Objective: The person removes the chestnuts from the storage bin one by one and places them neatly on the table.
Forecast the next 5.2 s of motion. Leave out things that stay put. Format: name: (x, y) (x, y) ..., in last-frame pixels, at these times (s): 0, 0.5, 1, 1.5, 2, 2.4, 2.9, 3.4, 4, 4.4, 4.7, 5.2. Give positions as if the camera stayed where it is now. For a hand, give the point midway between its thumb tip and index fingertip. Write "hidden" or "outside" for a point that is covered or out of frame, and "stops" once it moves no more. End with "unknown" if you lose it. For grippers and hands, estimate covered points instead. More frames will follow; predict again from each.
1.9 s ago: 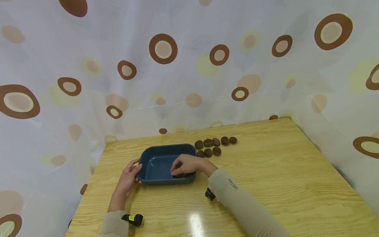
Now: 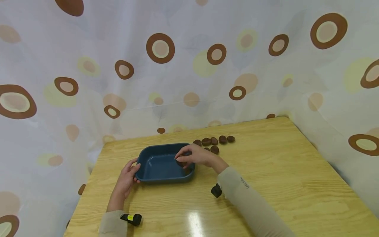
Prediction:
brown chestnut: (181, 163) (187, 160) (197, 156) (206, 152) (216, 148) (221, 146) (224, 146) (224, 147) (223, 148) stops
right hand: (182, 158) (189, 154) (198, 151) (206, 150) (216, 143) (221, 140) (224, 141) (223, 143) (223, 145) (222, 146) stops

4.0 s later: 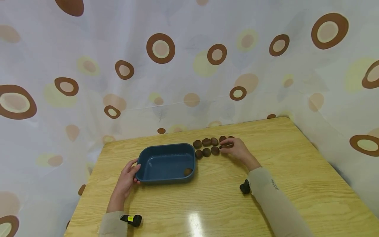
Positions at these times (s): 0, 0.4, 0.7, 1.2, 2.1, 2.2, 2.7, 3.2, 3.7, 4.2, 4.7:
right hand: (223, 145) (223, 147) (223, 148) (223, 149) (223, 149) (223, 149) (224, 149) (223, 149) (222, 142) (207, 144) (190, 152)

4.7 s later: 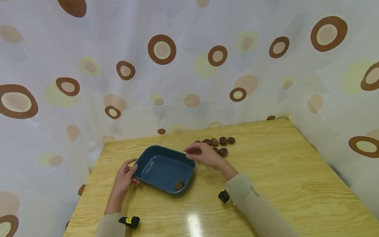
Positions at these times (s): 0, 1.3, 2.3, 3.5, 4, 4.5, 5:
brown chestnut: (179, 186) (179, 186) hidden (163, 191) (163, 182) (169, 177) (174, 173)
right hand: (191, 153) (169, 186) (173, 192) (170, 187) (170, 180) (174, 175) (179, 171)

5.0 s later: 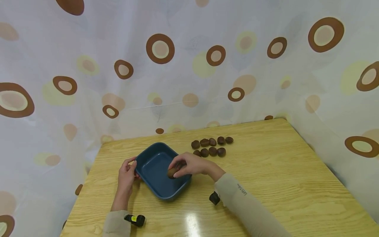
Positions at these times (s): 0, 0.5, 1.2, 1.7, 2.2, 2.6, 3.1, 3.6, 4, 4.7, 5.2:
blue plastic storage bin: (163, 171) (163, 171) (163, 169) (163, 165) (163, 164) (164, 164) (164, 163) stops
brown chestnut: (172, 172) (183, 164) (210, 150) (224, 147) (231, 145) (231, 147) (230, 149) stops
left hand: (143, 157) (143, 157) (144, 154) (143, 151) (144, 154) (146, 154) (147, 152) (148, 154) stops
right hand: (177, 171) (187, 163) (213, 148) (226, 145) (233, 143) (234, 144) (232, 146) stops

